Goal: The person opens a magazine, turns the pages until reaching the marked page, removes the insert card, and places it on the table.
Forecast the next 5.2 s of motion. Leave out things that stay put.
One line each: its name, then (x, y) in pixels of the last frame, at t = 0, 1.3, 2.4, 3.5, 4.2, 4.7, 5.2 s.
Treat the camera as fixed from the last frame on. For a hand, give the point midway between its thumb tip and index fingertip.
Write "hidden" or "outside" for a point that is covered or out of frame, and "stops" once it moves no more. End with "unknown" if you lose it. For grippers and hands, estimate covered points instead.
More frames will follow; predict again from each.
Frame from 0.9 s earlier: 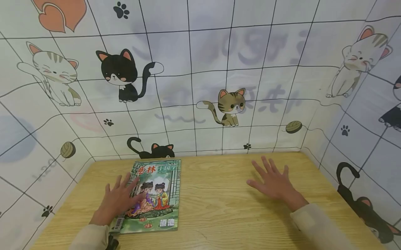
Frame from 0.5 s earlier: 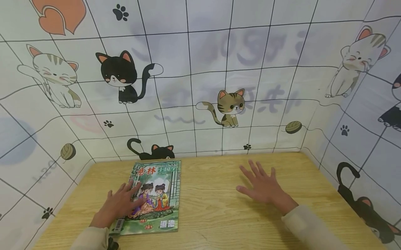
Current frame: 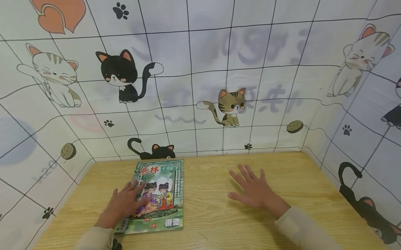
illustrated magazine with green cover: (157, 194) (180, 193) (193, 193) (208, 192) (213, 192) stops
left hand: (150, 191) (174, 190) (187, 192) (197, 204) (201, 205) unknown
right hand: (232, 182) (209, 199) (218, 208) (233, 208) (238, 210) stops

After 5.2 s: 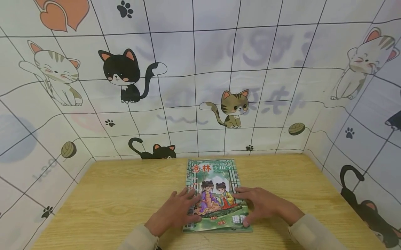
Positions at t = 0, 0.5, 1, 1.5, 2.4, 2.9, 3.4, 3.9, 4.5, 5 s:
illustrated magazine with green cover: (214, 194) (215, 195) (215, 195) (215, 195) (215, 194) (206, 193) (198, 192) (195, 193) stops
left hand: (205, 207) (212, 218) (211, 217) (214, 208) (204, 204) (194, 212) (196, 208) (196, 203) stops
right hand: (240, 208) (240, 206) (242, 204) (250, 188) (240, 209) stops

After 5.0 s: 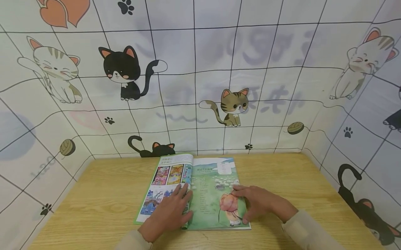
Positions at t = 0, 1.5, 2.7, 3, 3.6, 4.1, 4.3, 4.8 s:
left hand: (195, 201) (200, 208) (209, 211) (205, 211) (200, 216) (195, 214) (196, 212) (195, 206)
right hand: (240, 208) (236, 200) (244, 185) (239, 203) (240, 208) stops

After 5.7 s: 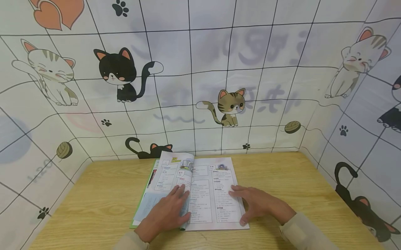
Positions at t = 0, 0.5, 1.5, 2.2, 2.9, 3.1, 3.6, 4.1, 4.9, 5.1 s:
left hand: (192, 203) (191, 202) (196, 211) (198, 208) (207, 214) (206, 212) (199, 212) (193, 214) (191, 209) (191, 210)
right hand: (238, 208) (237, 207) (233, 204) (233, 202) (237, 181) (238, 179) (237, 210) stops

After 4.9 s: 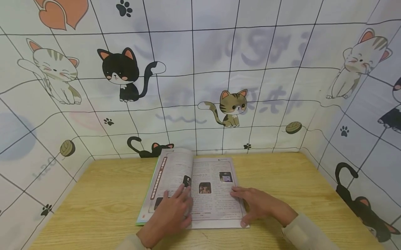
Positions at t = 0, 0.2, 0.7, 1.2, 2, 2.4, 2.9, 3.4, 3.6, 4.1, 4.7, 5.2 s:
left hand: (192, 208) (192, 208) (192, 208) (194, 208) (197, 214) (196, 213) (198, 206) (209, 211) (207, 212) (197, 212) (192, 212) (192, 214)
right hand: (238, 208) (238, 208) (238, 209) (237, 208) (234, 204) (234, 203) (229, 196) (234, 177) (236, 178) (238, 208) (238, 209) unknown

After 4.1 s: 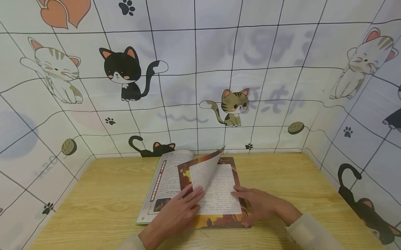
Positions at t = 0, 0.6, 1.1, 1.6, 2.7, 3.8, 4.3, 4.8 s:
left hand: (198, 212) (194, 212) (193, 214) (191, 213) (193, 214) (199, 212) (208, 211) (209, 215)

